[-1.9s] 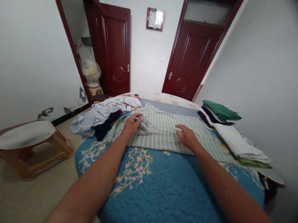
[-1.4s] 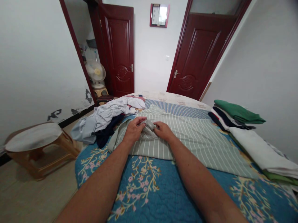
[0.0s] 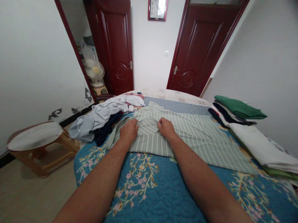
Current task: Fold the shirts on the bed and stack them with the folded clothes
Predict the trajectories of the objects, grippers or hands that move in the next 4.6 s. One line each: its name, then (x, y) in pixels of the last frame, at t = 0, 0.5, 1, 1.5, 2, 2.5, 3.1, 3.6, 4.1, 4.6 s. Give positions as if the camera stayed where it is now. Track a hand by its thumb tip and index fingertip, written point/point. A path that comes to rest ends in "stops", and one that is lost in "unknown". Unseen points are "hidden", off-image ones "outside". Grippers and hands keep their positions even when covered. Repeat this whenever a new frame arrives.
left hand: (138, 126)/(137, 122) (145, 129)/(146, 130) (138, 131)/(140, 127) (134, 132)/(137, 129) (136, 131)/(137, 130) (135, 132)/(138, 128) (136, 134)/(143, 128) (135, 128)/(137, 124) (140, 138)/(144, 129) (135, 130)/(138, 125)
right hand: (159, 124)/(159, 123) (160, 123)/(158, 123) (162, 126)/(155, 120) (165, 132)/(158, 130) (164, 142)/(157, 137) (165, 145)/(160, 141) (164, 131)/(161, 130) (166, 131)/(164, 131) (170, 136)/(164, 129) (154, 153)/(155, 153)

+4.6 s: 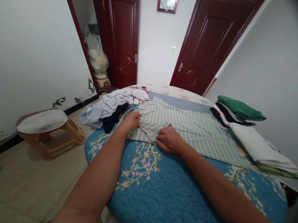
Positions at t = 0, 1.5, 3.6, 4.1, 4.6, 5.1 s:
left hand: (139, 121)/(142, 118) (159, 133)/(156, 122) (128, 114)/(128, 110) (137, 112)/(135, 112) (133, 111)/(132, 112) (132, 113)/(129, 108)
right hand: (157, 143)/(158, 143) (204, 139)/(209, 134) unknown

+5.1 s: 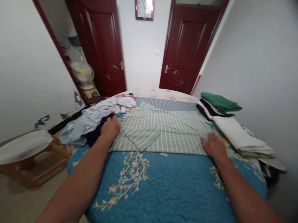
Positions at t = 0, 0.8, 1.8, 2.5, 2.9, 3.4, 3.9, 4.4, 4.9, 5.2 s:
light green shirt with white stripes: (167, 130) (167, 124) (168, 127) (168, 126) (169, 128) (167, 128) (166, 130) (165, 127) stops
left hand: (119, 124)/(116, 118) (141, 134)/(142, 127) (138, 132)/(138, 127) (133, 128)/(133, 126) (140, 130)/(141, 125) (149, 140)/(150, 131) (148, 137)/(146, 129) (145, 136)/(142, 127) stops
right hand: (204, 138)/(210, 135) (198, 138)/(203, 133) (241, 153)/(235, 151) (238, 156)/(238, 155) (230, 151)/(227, 144) (205, 137)/(208, 134) (186, 133)/(189, 128) (192, 124)/(197, 121) (188, 117)/(189, 113) (187, 112)/(190, 111)

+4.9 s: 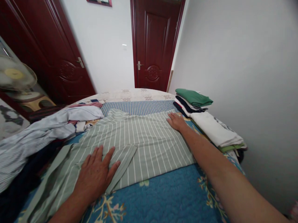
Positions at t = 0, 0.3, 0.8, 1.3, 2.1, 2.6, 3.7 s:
light green shirt with white stripes: (142, 139) (143, 140) (142, 141) (143, 140) (144, 142) (138, 146) (143, 141)
right hand: (168, 119)/(168, 114) (166, 114)/(169, 111) (168, 117)/(168, 116) (154, 123)/(150, 121) (152, 116)/(150, 112) (141, 140)/(137, 134) (144, 124)/(145, 118)

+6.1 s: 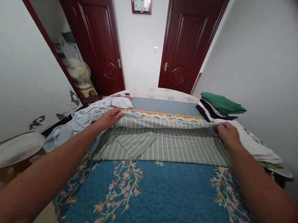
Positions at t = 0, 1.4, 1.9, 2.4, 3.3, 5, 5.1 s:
light green shirt with white stripes: (162, 136) (160, 139) (161, 141) (161, 143) (162, 144) (162, 141) (162, 141)
left hand: (124, 114)/(122, 116) (113, 137)/(117, 135) (129, 123)/(127, 126) (121, 136)/(126, 129) (110, 128)/(112, 127) (120, 129)/(121, 117) (119, 128)/(120, 118)
right hand: (217, 127)/(215, 124) (225, 149)/(217, 145) (195, 141)/(192, 137) (198, 146)/(194, 144) (195, 149)/(192, 147) (196, 144)/(193, 142) (203, 142)/(200, 139)

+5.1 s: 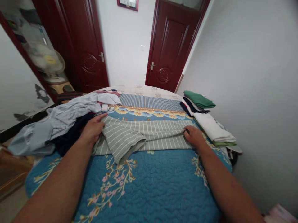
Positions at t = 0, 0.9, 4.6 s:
left hand: (109, 124)/(109, 114) (111, 122)/(110, 116) (103, 119)/(103, 112)
right hand: (186, 132)/(184, 130) (195, 126)/(193, 128) unknown

